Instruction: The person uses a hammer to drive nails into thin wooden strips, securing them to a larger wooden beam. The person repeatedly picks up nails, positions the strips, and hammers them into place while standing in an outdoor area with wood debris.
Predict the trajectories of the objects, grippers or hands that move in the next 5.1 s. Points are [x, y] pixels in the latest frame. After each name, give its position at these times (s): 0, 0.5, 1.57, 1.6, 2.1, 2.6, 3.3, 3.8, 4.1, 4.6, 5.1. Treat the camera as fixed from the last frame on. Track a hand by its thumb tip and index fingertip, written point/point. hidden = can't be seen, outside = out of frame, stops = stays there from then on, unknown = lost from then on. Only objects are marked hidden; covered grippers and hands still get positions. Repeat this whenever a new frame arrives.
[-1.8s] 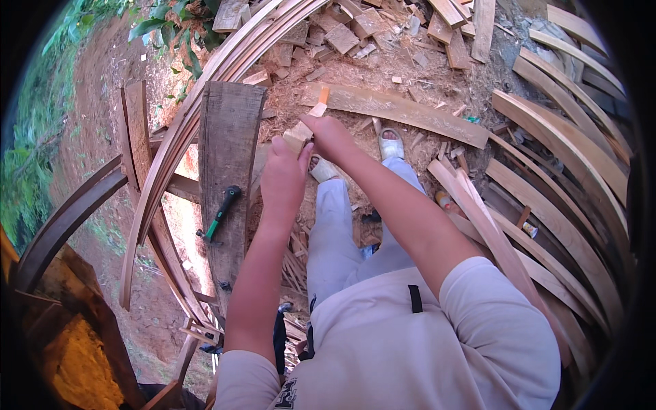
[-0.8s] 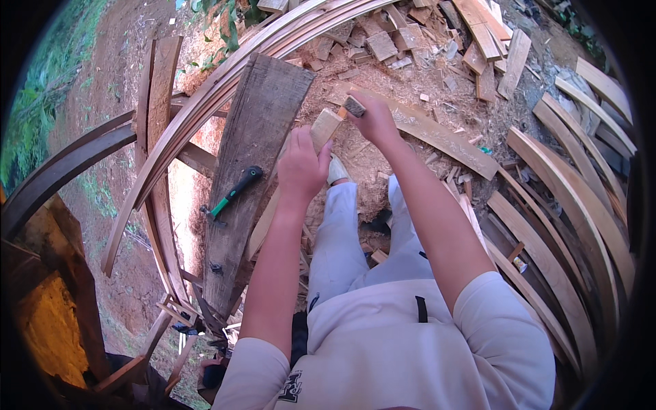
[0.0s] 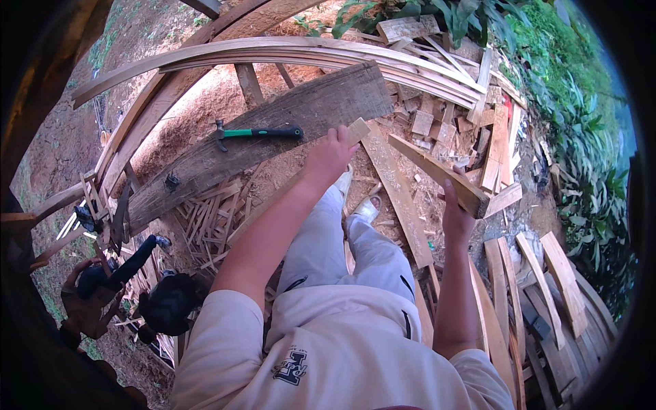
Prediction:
wooden strip frame with attached legs: [295, 180] [292, 190] [303, 192] [303, 191] [304, 185] [299, 182] [296, 170] [295, 168] [296, 170] [293, 171] [286, 164]
single pale wooden strip: [439, 172] [428, 118] [329, 61] [331, 59] [330, 70] [326, 65] [318, 63] [313, 67] stops
left hand: [354, 146]/[339, 137] [338, 152]/[313, 157] [329, 179]/[314, 172] [331, 179]/[315, 172] [335, 172]/[318, 168] [328, 166]/[309, 162] [327, 154]/[307, 152] [313, 166]/[295, 156] [304, 175]/[287, 173] [306, 176]/[288, 175] [295, 173]/[275, 168]
right hand: [447, 181]/[454, 167] [441, 129]/[446, 103] [382, 132]/[356, 109] [383, 133]/[358, 108] [391, 182]/[398, 168] [363, 154]/[363, 151] [353, 153]/[361, 142] [357, 149]/[366, 138] [368, 146]/[375, 131] [373, 142]/[379, 135] [361, 138]/[375, 128]

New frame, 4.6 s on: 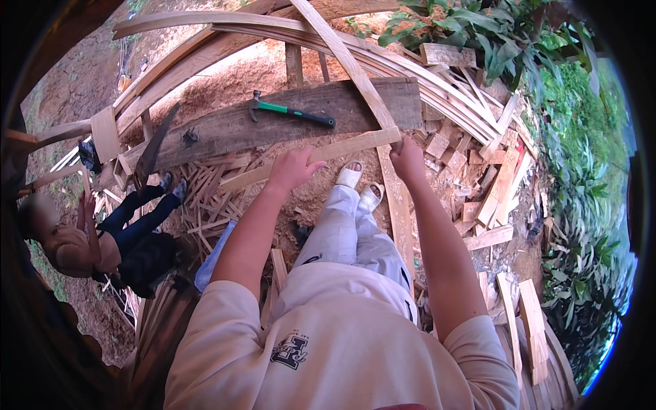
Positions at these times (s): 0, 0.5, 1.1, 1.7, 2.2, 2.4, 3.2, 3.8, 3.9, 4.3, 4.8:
wooden strip frame with attached legs: [311, 157] [304, 149] [302, 147] [297, 146] [304, 149] [304, 149] [304, 149] [304, 149] [307, 147] [342, 163] [412, 172]
single pale wooden strip: [354, 70] [356, 68] [361, 61] [355, 47] stops
left hand: [324, 164]/[307, 159] [313, 159]/[294, 149] [317, 154]/[295, 152] [319, 141]/[309, 145] [215, 137]/[212, 137] [216, 133]/[212, 131] [215, 129]/[212, 128] [228, 205]/[229, 200] [224, 221]/[226, 217] [226, 232]/[229, 231] [253, 231]/[255, 230]
right hand: [393, 150]/[400, 145] [383, 143]/[398, 138] [367, 139]/[389, 131] [412, 238]/[422, 229] [435, 282]/[438, 286] [428, 274]/[432, 277] [414, 234]/[425, 229] [316, 137]/[324, 142] [319, 135]/[324, 139] [358, 143]/[373, 153] [420, 142]/[439, 147]

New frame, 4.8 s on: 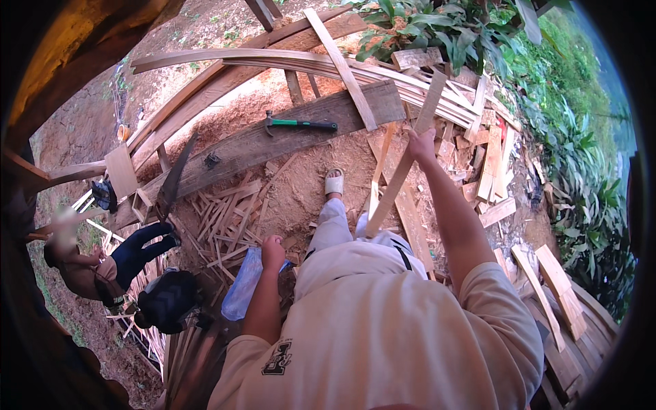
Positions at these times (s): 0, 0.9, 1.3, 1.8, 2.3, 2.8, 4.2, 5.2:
wooden strip frame with attached legs: [409, 156] [417, 162] [419, 161] [414, 167] [400, 174] [393, 194] [392, 208] [478, 190]
left hand: [278, 240]/[280, 239] [285, 241]/[287, 241] [282, 204]/[284, 205] [303, 152]/[305, 154] [292, 148]/[295, 149] [277, 180]/[279, 181] [269, 205]/[271, 206] [268, 185]/[267, 186]
right hand: [411, 131]/[427, 133] [401, 144]/[413, 135] [403, 166]/[421, 152] [407, 181]/[417, 177] [391, 191]/[402, 189] [387, 205]/[397, 203] [393, 228]/[405, 224] [485, 165]/[485, 177]

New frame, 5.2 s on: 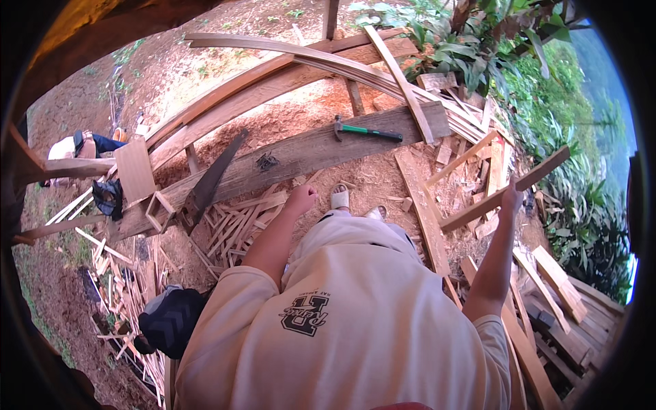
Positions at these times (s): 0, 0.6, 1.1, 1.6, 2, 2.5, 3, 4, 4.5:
wooden strip frame with attached legs: [507, 193] [423, 174] [389, 172] [367, 171] [360, 158] stops
single pale wooden strip: [403, 83] [403, 83] [403, 83] [403, 83] [403, 83] [403, 83] [403, 83] [403, 103] [402, 111]
green and black claw hammer: [367, 131] [367, 131] [367, 131] [367, 131] [367, 131] [367, 131] [359, 135] [443, 130] [437, 132]
small bunch of nails: hidden [324, 165] [351, 175] [357, 166] [348, 171] [383, 162] [356, 202] [406, 121] [408, 125]
left hand: [315, 196]/[312, 196] [334, 163]/[332, 163] [354, 172]/[354, 172] [357, 161]/[359, 161] [359, 162]/[358, 161] [384, 162]/[382, 163] [361, 200]/[358, 201] [408, 120]/[406, 120] [409, 123]/[407, 124]
right hand: [509, 174]/[506, 184] [423, 164]/[418, 171] [377, 174]/[367, 179] [354, 178]/[346, 184] [345, 166]/[339, 176] [408, 186]/[406, 188] [358, 141]/[359, 137] [423, 139]/[437, 142] [417, 144]/[431, 145]

